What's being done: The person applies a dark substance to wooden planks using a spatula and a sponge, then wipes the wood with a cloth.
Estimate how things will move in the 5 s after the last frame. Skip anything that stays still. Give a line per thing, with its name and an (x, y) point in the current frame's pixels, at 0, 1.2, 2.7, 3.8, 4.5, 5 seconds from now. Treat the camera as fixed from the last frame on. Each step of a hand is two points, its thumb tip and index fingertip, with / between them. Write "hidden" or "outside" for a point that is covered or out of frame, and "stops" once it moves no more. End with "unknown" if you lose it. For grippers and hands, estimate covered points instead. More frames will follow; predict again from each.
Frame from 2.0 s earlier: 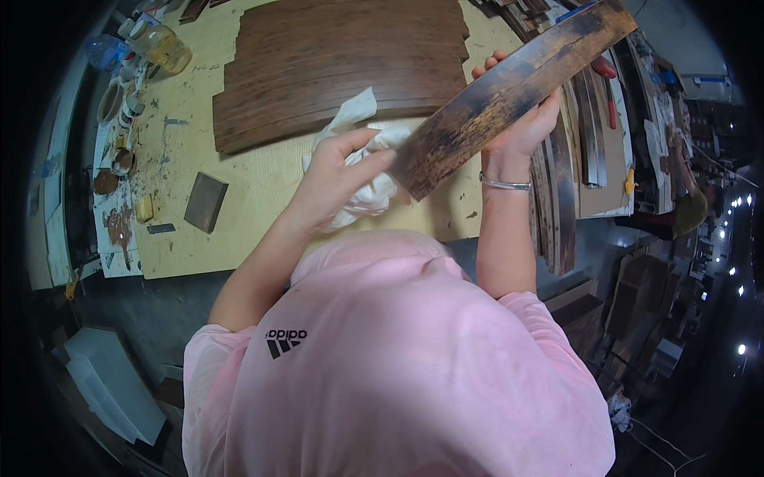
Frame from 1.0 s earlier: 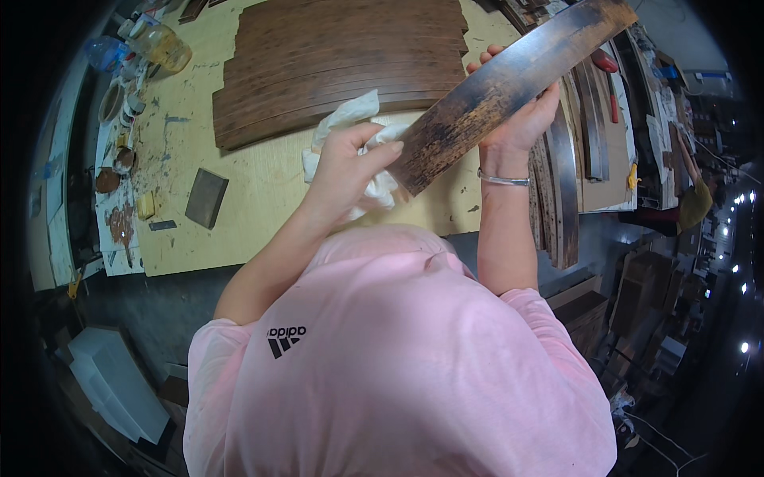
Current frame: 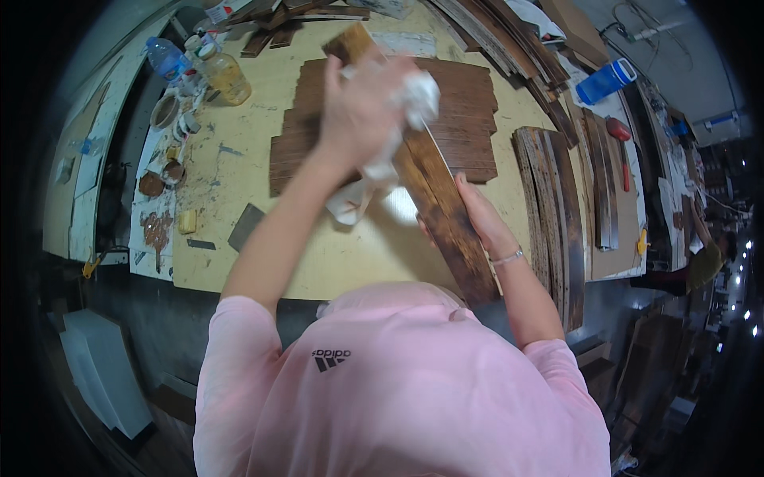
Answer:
dark mottled wooden plank: (420, 165) (462, 121) (494, 148) hidden (491, 153) (507, 160)
stained white cloth: (388, 137) (347, 142) stops
yellow sponge: (187, 222) (187, 222) (386, 213) (389, 206) (371, 216) (178, 218)
left hand: (398, 104)/(410, 73) (429, 234)/(421, 238) (379, 231)/(384, 194) (381, 225)/(389, 190) (364, 232)/(371, 198) (189, 211)/(172, 207)
right hand: (456, 175)/(426, 193) (499, 128)/(439, 126) (546, 132)/(491, 110) unknown

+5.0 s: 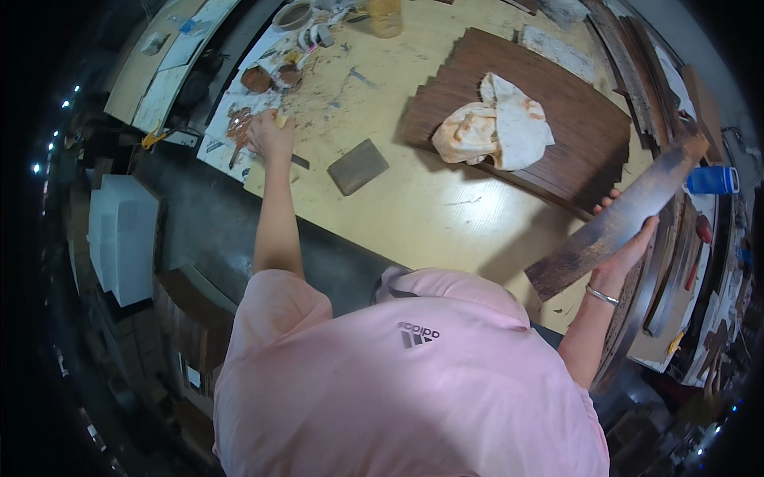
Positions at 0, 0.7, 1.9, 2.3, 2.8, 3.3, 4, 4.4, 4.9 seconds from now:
dark mottled wooden plank: (627, 217) (607, 192) (519, 166) (594, 238) (645, 295) (617, 290) (617, 299) (618, 308) (622, 311)
stained white cloth: (495, 125) (596, 148) (378, 156) (515, 221) stops
stack of stained wooden planks: (639, 280) (639, 280) (639, 280) (639, 280) (639, 280) (641, 305) (633, 313) (629, 321) (628, 319)
left hand: (294, 118)/(277, 107) (591, 183)/(603, 172) (392, 140)/(373, 123) (510, 229)/(519, 211) (570, 284)/(575, 277) (594, 296)/(595, 287) (619, 292)/(616, 285) (591, 322)/(591, 317) (573, 363)/(573, 354)
right hand: (655, 218)/(626, 187) (631, 193)/(606, 174) (548, 230)/(537, 234) (577, 311)/(595, 295) (641, 317)/(654, 312) (636, 289)/(612, 277) (652, 292)/(628, 275) (639, 321)/(621, 299) (626, 346)/(612, 319)

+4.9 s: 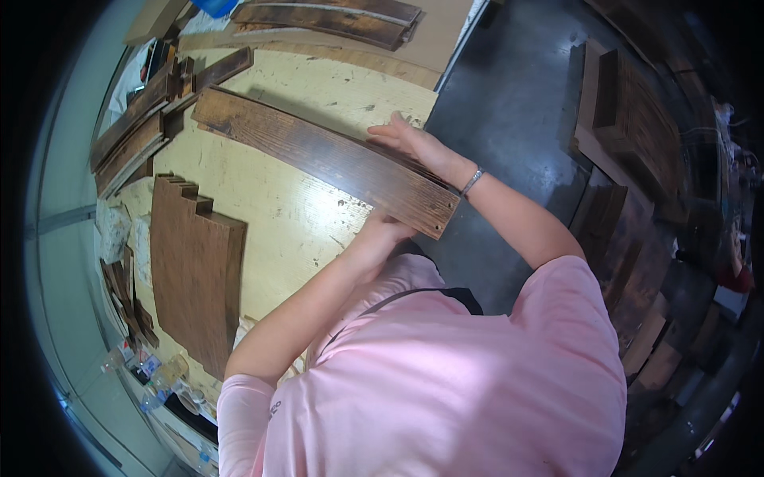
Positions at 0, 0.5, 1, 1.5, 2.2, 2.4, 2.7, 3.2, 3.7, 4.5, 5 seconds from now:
dark mottled wooden plank: (328, 157) (333, 141) (324, 173) (309, 186) (298, 175) (292, 168) (298, 164) (300, 155) (309, 156) stops
stack of stained wooden planks: (328, 157) (332, 146) (328, 168) (318, 177) (306, 165) (300, 159) (303, 159) (304, 153) (314, 155) stops
left hand: (414, 229)/(415, 206) (383, 249)/(382, 224) (168, 174)/(178, 169) (191, 86)/(208, 97) (184, 98)/(213, 110) (191, 94)/(221, 103) (165, 139)/(191, 140) (228, 135)/(255, 118) (290, 175)/(310, 170) (409, 245)/(402, 207) (421, 239)/(417, 210)
right hand: (398, 113)/(372, 132) (496, 184)/(463, 165) (465, 189)/(430, 191) (461, 173)/(413, 174) (446, 165)/(417, 166) (442, 169)/(417, 169) (435, 109)/(432, 95) (240, 97)/(242, 121) (291, 111)/(294, 134) (370, 143)/(356, 158) (368, 151)/(349, 168)

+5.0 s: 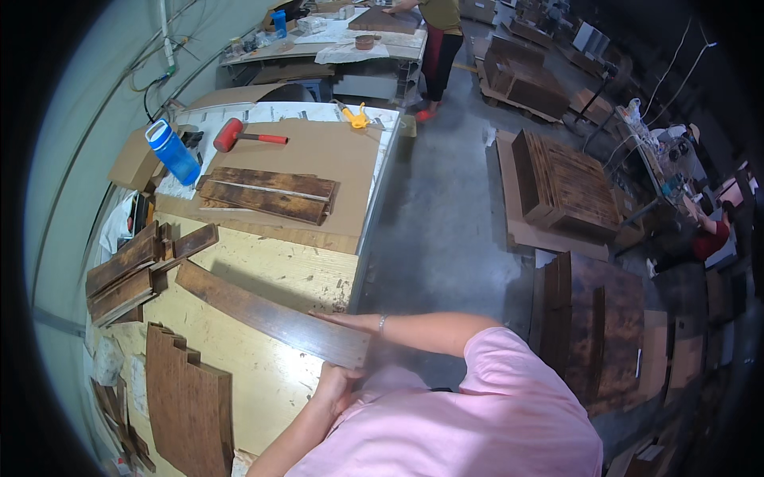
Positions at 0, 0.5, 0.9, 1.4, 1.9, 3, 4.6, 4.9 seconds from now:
left hand: (367, 371)/(360, 350) (278, 396)/(276, 382) (147, 447)/(151, 428) unknown
right hand: (314, 311)/(305, 325) (335, 283)/(331, 279) (383, 284)/(365, 278) outside outside unknown

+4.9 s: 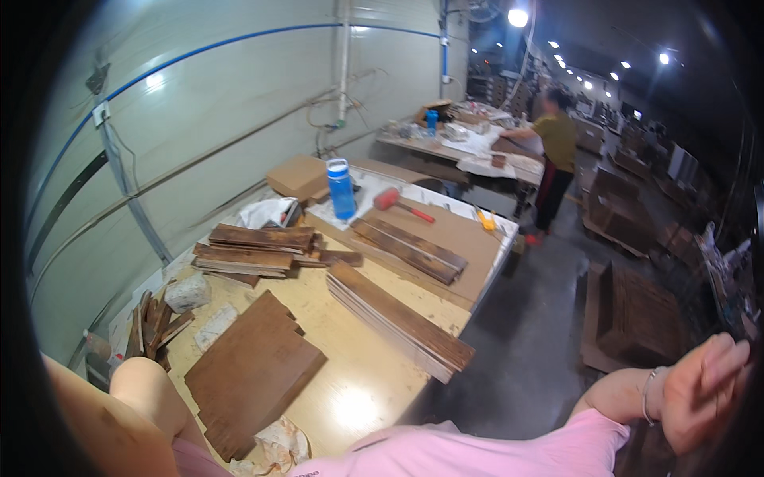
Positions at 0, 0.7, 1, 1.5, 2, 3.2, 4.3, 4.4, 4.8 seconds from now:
left hand: outside/(130, 400) (354, 369)/(371, 346) (330, 413)/(341, 401) (319, 442)/(312, 422) (315, 443)/(305, 422) (316, 440)/(308, 421) stops

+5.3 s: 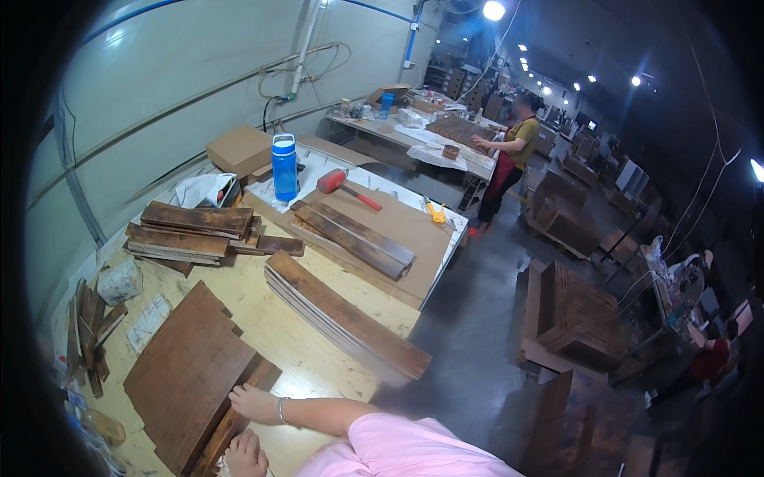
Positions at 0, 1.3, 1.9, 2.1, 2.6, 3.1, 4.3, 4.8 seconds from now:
yellow sponge: hidden hidden hidden hidden (151, 448) (215, 432) (296, 412) (317, 413)
dark grained wooden plank: (233, 423) (271, 429) (268, 442) (265, 448) (265, 410) (289, 394) (300, 393) (294, 380)
left hand: (261, 454)/(255, 439) (241, 443)/(252, 437) unknown
right hand: (247, 413)/(241, 406) (310, 427)/(327, 426) (301, 442)/(319, 443) (296, 449)/(314, 451) (304, 421)/(325, 422) (323, 406)/(341, 409) (340, 403)/(349, 407) (340, 396)/(349, 401)

